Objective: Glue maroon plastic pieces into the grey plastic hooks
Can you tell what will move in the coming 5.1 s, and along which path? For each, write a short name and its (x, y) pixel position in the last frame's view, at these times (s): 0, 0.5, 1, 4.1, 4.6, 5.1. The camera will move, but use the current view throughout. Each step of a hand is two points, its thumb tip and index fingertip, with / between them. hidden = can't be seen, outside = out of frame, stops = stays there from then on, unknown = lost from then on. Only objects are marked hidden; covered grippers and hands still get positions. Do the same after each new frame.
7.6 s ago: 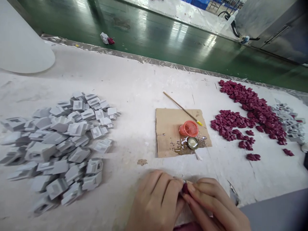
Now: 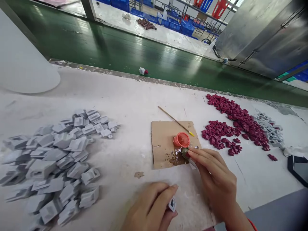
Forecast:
grey plastic hook: hidden (174, 203) (176, 202) (151, 67) stops
maroon plastic piece: (188, 154) (192, 156) (182, 199) (155, 68) stops
maroon plastic piece: hidden hidden hidden (200, 156) (189, 152) (188, 153)
right hand: (197, 158)/(188, 154) (201, 163)/(194, 157) (189, 205)/(185, 200) (205, 162)/(200, 156) (193, 155)/(188, 152) (193, 155)/(188, 152)

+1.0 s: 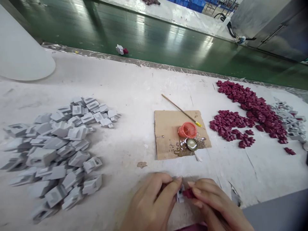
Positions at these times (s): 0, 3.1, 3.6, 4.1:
grey plastic hook: (180, 193) (152, 42) stops
maroon plastic piece: (188, 193) (157, 43) stops
maroon plastic piece: hidden (208, 148) (195, 144) (195, 144)
right hand: (194, 197)/(191, 193) (214, 154)/(209, 148) (201, 146)/(195, 143) (200, 147)/(195, 143)

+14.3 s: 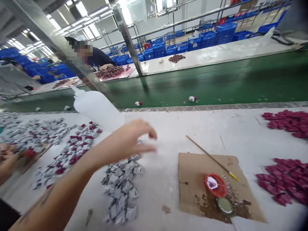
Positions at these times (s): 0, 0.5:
left hand: (158, 147)/(158, 138) outside/(155, 230)

